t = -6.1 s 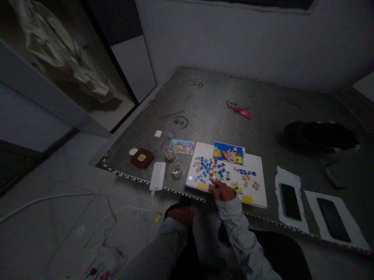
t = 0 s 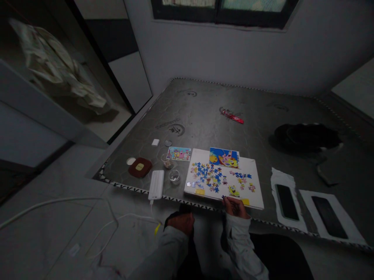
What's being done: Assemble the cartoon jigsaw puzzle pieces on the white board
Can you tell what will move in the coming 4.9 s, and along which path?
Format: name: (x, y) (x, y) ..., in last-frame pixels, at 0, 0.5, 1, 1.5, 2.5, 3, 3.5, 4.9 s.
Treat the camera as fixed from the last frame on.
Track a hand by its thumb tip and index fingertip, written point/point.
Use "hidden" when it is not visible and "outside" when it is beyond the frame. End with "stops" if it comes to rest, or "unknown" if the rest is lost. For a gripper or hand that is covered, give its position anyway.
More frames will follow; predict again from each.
small blue jigsaw piece: (223, 198) (229, 197) (227, 198) (218, 200) stops
right hand: (225, 198)/(227, 198) (231, 198)/(234, 199) (228, 197)/(231, 198) (219, 199)/(221, 200) (216, 200)/(216, 200) stops

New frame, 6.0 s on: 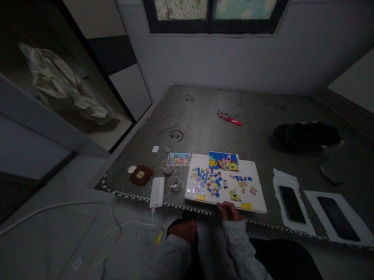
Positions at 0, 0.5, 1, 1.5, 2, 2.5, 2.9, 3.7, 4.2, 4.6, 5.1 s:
small blue jigsaw piece: (217, 204) (217, 204) (217, 204) (216, 204) (219, 203) (221, 201) (213, 195) (208, 196) (205, 195) (208, 195) (217, 198)
right hand: (219, 206)/(220, 206) (219, 206)/(219, 206) (219, 206)/(219, 206) (220, 206)/(219, 207) (220, 204)/(221, 203) (223, 201)/(222, 200) (216, 196)/(214, 194) (210, 195)/(209, 194) (207, 194)/(209, 196) (208, 195)/(210, 196) (218, 199)/(220, 200)

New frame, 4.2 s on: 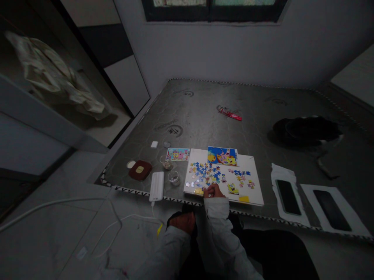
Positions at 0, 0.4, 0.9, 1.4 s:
small blue jigsaw piece: (204, 189) (206, 189) (216, 192) (216, 189)
right hand: (206, 188)/(207, 190) (207, 189)/(208, 190) (216, 193)/(219, 194) (215, 201)/(216, 192)

